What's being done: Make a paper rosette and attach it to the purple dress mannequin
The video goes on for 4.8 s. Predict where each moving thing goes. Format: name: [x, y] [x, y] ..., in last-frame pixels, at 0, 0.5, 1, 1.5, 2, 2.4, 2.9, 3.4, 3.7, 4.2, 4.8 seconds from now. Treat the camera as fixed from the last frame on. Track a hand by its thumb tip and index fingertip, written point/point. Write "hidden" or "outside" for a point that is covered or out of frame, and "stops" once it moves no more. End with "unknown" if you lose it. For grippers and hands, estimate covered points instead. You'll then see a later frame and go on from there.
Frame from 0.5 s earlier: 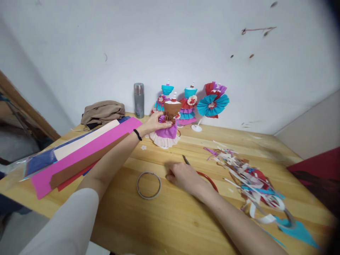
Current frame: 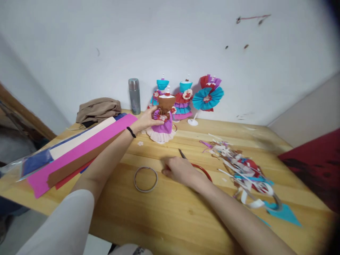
small purple paper scrap: [206, 145] [206, 145] [206, 145] [206, 145] [206, 145] [206, 145] [206, 145] [206, 145] [205, 144] [204, 143] [187, 147]
left hand: [165, 124]/[165, 109] [147, 117]/[147, 118] [146, 138]/[142, 140] [153, 168]/[153, 166] [167, 156]/[165, 159] [182, 171]/[175, 173] [184, 183]/[180, 185] [183, 184]/[180, 185] [184, 184]/[180, 185] [189, 176]/[191, 176] [185, 145]/[186, 141]
right hand: [167, 171]/[167, 172] [168, 173]/[169, 175] [166, 172]/[170, 178] [188, 161]/[188, 165] [191, 159]/[192, 162] [179, 150]/[178, 154] [173, 151]/[173, 156] [172, 151]/[173, 153] [199, 133]/[201, 141] [205, 144]/[203, 141] [180, 145]/[183, 144]

